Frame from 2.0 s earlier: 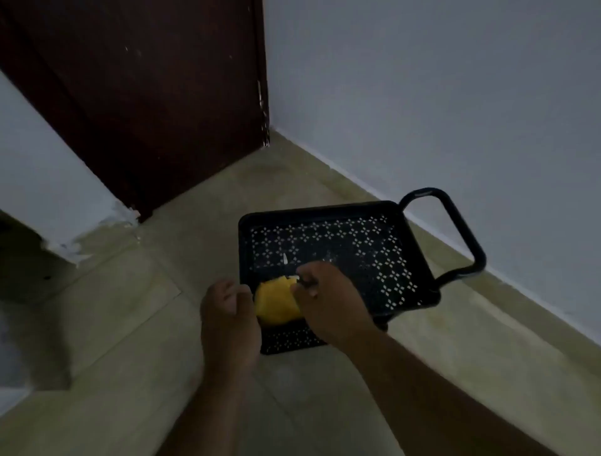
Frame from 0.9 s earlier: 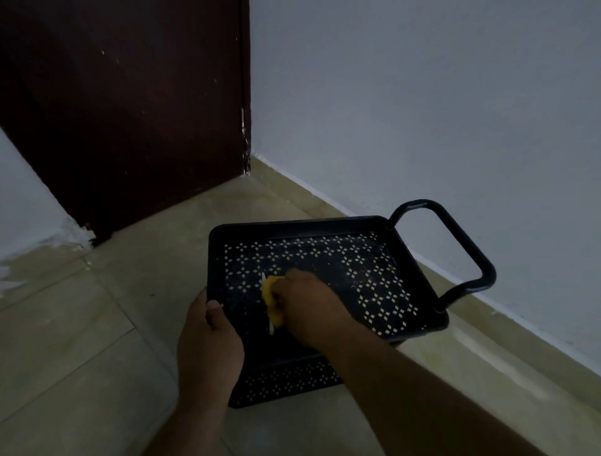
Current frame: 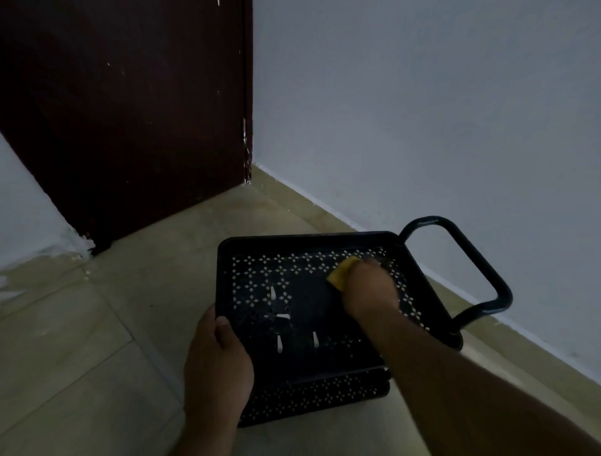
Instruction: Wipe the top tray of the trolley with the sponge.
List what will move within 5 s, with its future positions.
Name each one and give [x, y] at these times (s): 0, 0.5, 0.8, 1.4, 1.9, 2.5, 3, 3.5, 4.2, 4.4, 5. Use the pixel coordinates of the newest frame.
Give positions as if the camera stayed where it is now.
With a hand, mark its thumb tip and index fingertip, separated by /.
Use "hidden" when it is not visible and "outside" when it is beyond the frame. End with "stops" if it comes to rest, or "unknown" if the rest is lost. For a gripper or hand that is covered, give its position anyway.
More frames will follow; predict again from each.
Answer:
yellow sponge: [343, 274] [348, 290] [240, 314] [252, 336] [402, 304] [258, 276] [271, 317] [289, 332] [370, 309] [374, 309] [460, 303]
left hand: [219, 316]/[226, 299] [216, 318]/[223, 300] [220, 317]/[226, 299] [220, 318]/[223, 301] [232, 319]/[235, 301] [228, 315]/[232, 300] [233, 313]/[233, 298] [236, 315]/[236, 299] [234, 312]/[235, 299] [238, 309]/[237, 297] [372, 394]/[358, 382]
right hand: [356, 286]/[353, 282] [351, 300]/[349, 299] [254, 334]/[248, 325] [279, 351]/[275, 337] [414, 310]/[411, 304] [276, 291]/[268, 282] [291, 342]/[288, 336] [306, 351]/[305, 350] [378, 320]/[376, 316] [383, 315]/[383, 315] [473, 307]/[481, 317]

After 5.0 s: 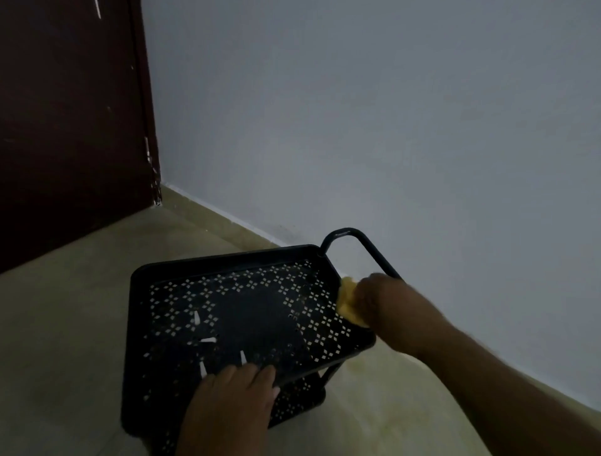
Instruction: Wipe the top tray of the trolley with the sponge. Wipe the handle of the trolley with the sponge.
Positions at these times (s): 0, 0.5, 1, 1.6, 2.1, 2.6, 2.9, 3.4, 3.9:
yellow sponge: [350, 301] [394, 299] [371, 254] [357, 251] [361, 236] [368, 244] [405, 280] [375, 311] [315, 415]
black two-tier trolley: [244, 334] [245, 335] [251, 332] [256, 329] [259, 328] [263, 330] [267, 325] [266, 320] [265, 318]
left hand: [277, 405]/[267, 396] [266, 383]/[252, 399] [275, 386]/[264, 392] [274, 390]/[261, 390] [278, 392]/[264, 391] [281, 386]/[266, 393] [290, 381]/[278, 394] [286, 367]/[280, 379] [160, 422]/[143, 391]
right hand: [361, 302]/[366, 310] [414, 297]/[413, 313] [377, 235]/[377, 233] [365, 242]/[366, 241] [362, 244]/[368, 245] [373, 238]/[372, 237] [419, 287]/[420, 292] [381, 322]/[365, 311] [323, 401]/[314, 412]

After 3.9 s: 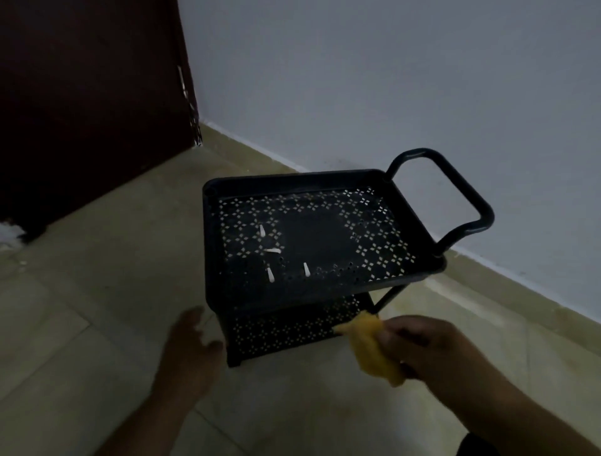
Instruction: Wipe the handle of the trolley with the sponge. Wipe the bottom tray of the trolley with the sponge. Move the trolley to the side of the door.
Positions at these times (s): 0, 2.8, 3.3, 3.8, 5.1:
yellow sponge: [373, 347] [261, 323] [262, 323] [263, 323] [133, 225]
black two-tier trolley: [317, 249] [320, 248] [320, 248] [321, 248] [123, 226]
left hand: [219, 340]/[201, 313] [246, 293]/[248, 304] unknown
right hand: [381, 334]/[372, 344] [263, 318]/[263, 309] unknown

